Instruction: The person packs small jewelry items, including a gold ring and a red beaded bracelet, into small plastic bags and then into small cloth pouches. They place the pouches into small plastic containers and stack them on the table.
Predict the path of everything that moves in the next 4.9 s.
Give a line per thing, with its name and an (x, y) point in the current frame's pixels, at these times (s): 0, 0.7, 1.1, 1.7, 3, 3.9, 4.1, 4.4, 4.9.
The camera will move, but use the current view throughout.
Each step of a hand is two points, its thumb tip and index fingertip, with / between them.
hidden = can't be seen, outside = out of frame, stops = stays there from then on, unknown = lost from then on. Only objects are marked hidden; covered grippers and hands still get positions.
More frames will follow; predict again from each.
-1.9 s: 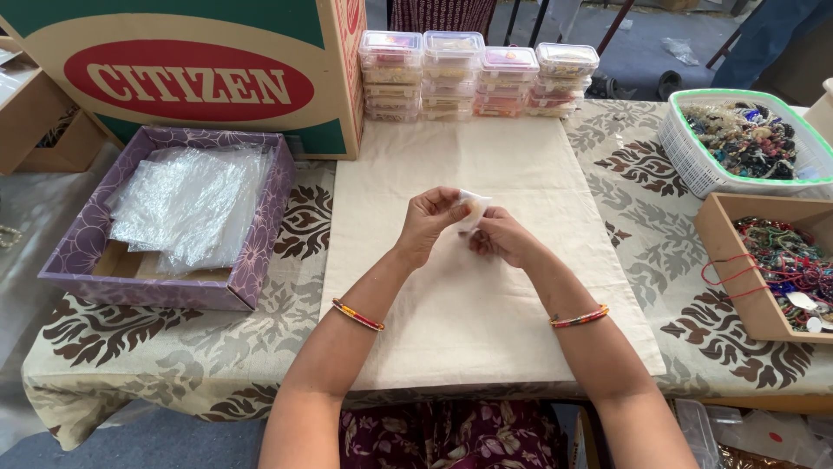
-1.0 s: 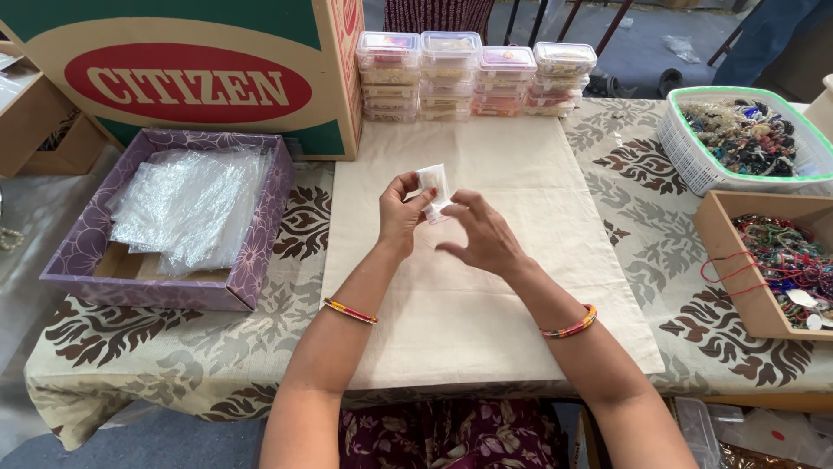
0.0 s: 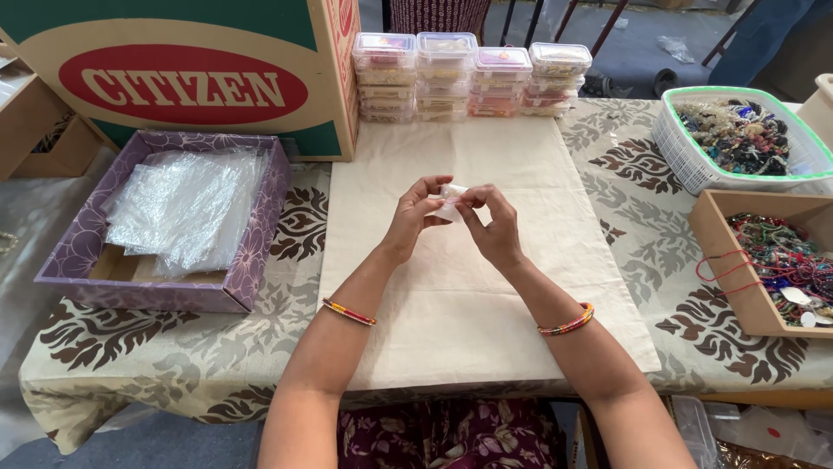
small folded plastic jewelry packet: (450, 203) (457, 199) (462, 190) (462, 200) (458, 212) (461, 213) (464, 211) (477, 193) (425, 218)
hinged metal tin of cloth pouches: hidden hidden hidden (89, 213) (147, 202) (138, 203) stops
beige drawstring cloth pouch: hidden hidden hidden hidden (155, 160) (138, 82) (343, 99) (415, 198) (423, 189)
left hand: (439, 201)/(449, 179) (448, 201)/(445, 195) (445, 226)/(437, 202) (392, 271)/(374, 248) (98, 179)/(37, 146) (149, 102)/(143, 106) (350, 140)/(350, 135) (432, 230)/(426, 217) (435, 220)/(434, 209)
right hand: (457, 205)/(466, 198) (454, 207)/(458, 195) (466, 194)/(465, 190) (464, 204)/(461, 198) (462, 213)/(458, 207) (462, 213)/(458, 208) (467, 212)/(464, 207) (476, 199)/(479, 190) (435, 223)/(444, 214)

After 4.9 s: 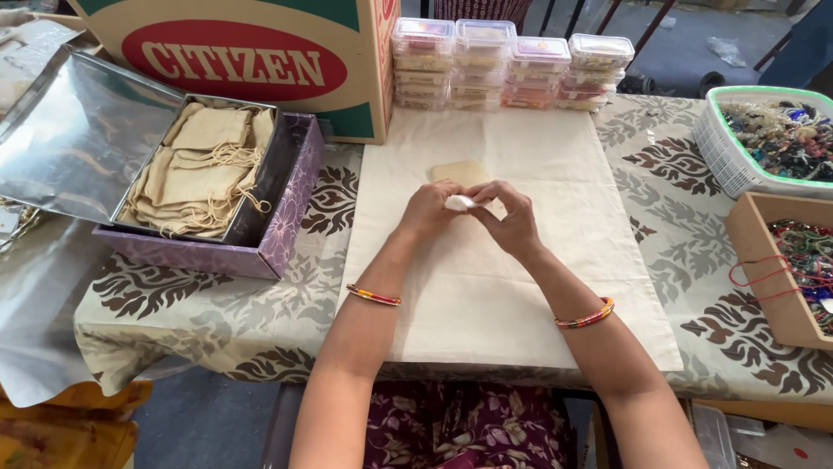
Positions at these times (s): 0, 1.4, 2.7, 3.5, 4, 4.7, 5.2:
beige drawstring cloth pouch: (459, 176) (468, 201) (468, 213) (472, 217) (466, 248) (472, 252) (474, 252)
left hand: (469, 207)/(469, 196) (472, 184)/(476, 177) (445, 218)/(458, 212) (429, 201)/(429, 208) (461, 230)/(458, 231) (470, 245)/(474, 228) (474, 248)/(477, 231)
right hand: (469, 208)/(479, 200) (476, 199)/(479, 187) (491, 227)/(484, 218) (512, 208)/(511, 212) (471, 236)/(468, 232) (473, 262)/(469, 254) (488, 267)/(477, 263)

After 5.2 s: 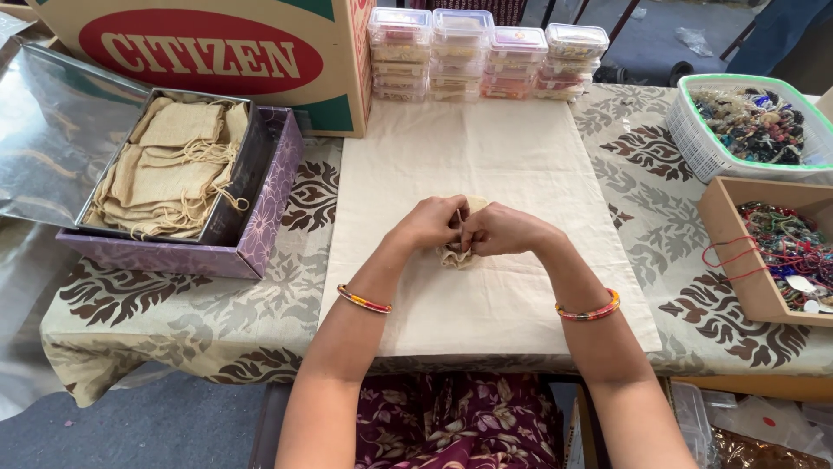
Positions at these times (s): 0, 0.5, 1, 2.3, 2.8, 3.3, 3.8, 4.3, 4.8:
beige drawstring cloth pouch: (461, 238) (460, 226) (463, 204) (456, 203) (454, 199) (455, 193) (429, 149) (461, 223) (438, 217)
small clear plastic container with red sticker: hidden hidden hidden hidden hidden hidden (455, 197) (465, 226) (439, 212)
left hand: (461, 234)/(464, 218) (443, 270)/(470, 188) (456, 195)/(458, 154) (449, 196)/(438, 180) (448, 193)/(439, 185) (446, 186)/(444, 182) (417, 162)/(416, 156) (444, 228)/(451, 221) (411, 230)/(417, 212)
right hand: (476, 253)/(465, 249) (473, 233)/(466, 226) (477, 189)/(474, 181) unknown

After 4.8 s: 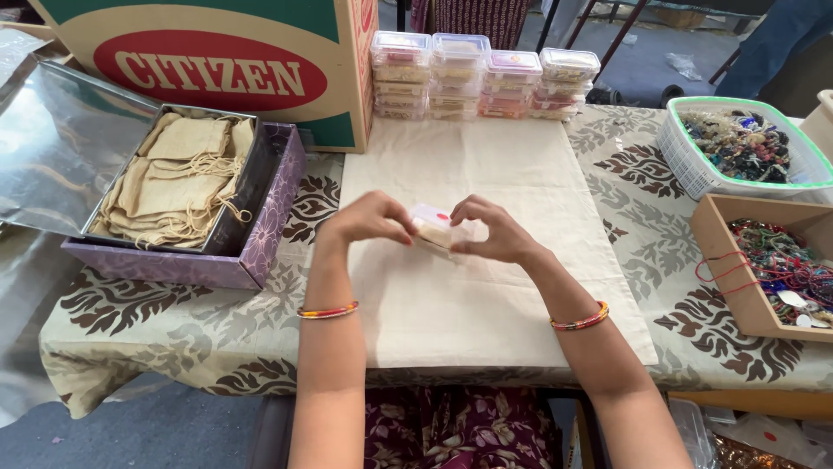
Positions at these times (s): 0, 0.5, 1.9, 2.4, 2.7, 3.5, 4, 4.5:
hinged metal tin of cloth pouches: (177, 180) (177, 180) (177, 180) (177, 180) (177, 180) (205, 186) (163, 191) (24, 153)
beige drawstring cloth pouch: (433, 234) (446, 214) hidden hidden hidden hidden hidden hidden
small clear plastic container with red sticker: (433, 229) (446, 210) (621, 148) (619, 141) (601, 122) stops
left hand: (407, 247)/(413, 230) (429, 223)/(431, 195) (515, 273)/(512, 228) (517, 315)/(514, 264) (510, 311)/(506, 262) (268, 215)/(235, 186) (191, 219)/(180, 200) (81, 191)/(62, 174)
right hand: (453, 244)/(455, 223) (468, 218)/(465, 200) (598, 164)/(625, 151) (598, 160)/(619, 154) (583, 167)/(590, 159) (496, 195)/(502, 179) (485, 199)/(490, 182) (484, 201)/(489, 185)

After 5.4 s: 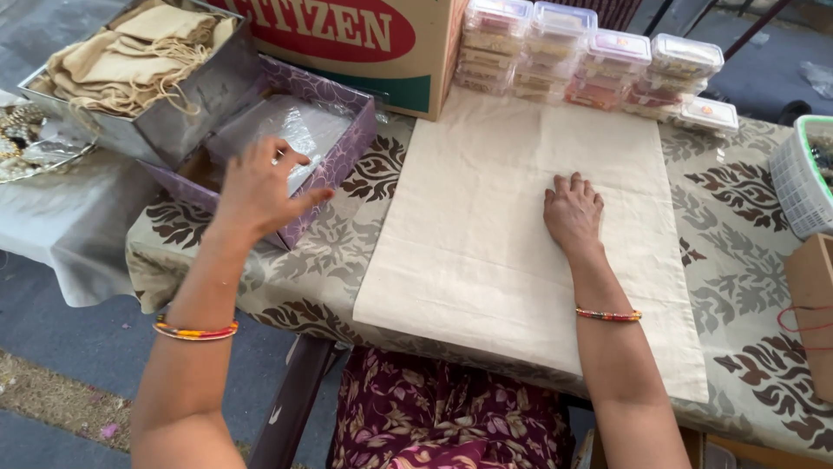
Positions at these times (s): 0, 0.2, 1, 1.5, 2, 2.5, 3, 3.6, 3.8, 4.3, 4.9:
red beaded bracelet: hidden hidden hidden outside (564, 169) (507, 201) (518, 208) (523, 212) (513, 187) (520, 178) (533, 178)
left hand: (325, 191)/(300, 158) (331, 180)/(319, 159) (526, 221)/(514, 188) (528, 215)/(517, 186) (524, 169)/(526, 174) (515, 170)/(523, 177) (521, 188)/(527, 200) (524, 183)/(531, 192) (516, 167)/(522, 162) (522, 168)/(529, 159) (530, 179)/(537, 175)
right hand: (550, 192)/(560, 176) (552, 194)/(561, 178) outside outside (623, 121)/(614, 130) (522, 189)/(526, 171) (539, 177)/(542, 182) (539, 182)/(541, 182) (527, 193)/(528, 190) (532, 193)/(534, 190) (541, 187)/(545, 182)

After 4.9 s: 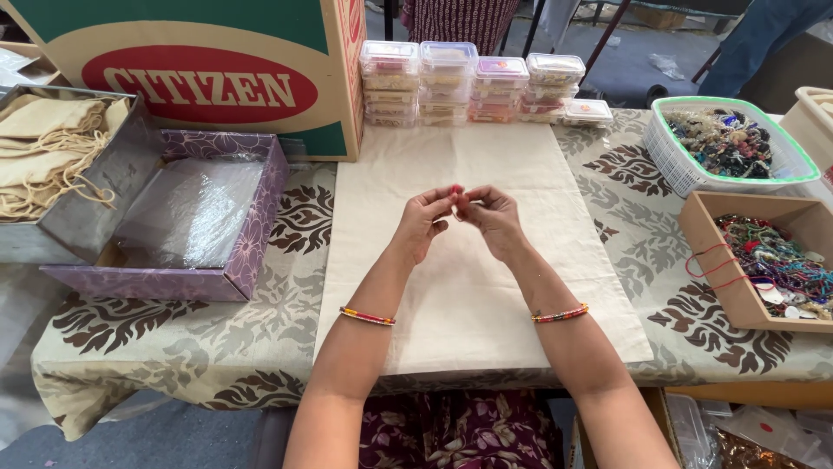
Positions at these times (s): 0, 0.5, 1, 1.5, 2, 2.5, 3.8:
red beaded bracelet: (456, 194) (447, 195) (449, 197) (450, 213) stops
left hand: (453, 196)/(459, 191) (448, 194)/(450, 191) (448, 194)/(447, 196) (446, 208)/(449, 219) (444, 212)/(444, 218) (214, 189)/(201, 169) (206, 224)/(220, 200)
right hand: (465, 201)/(467, 195) (450, 213)/(455, 207) (449, 213)/(453, 212) (451, 214)/(451, 199) (453, 217)/(455, 212) stops

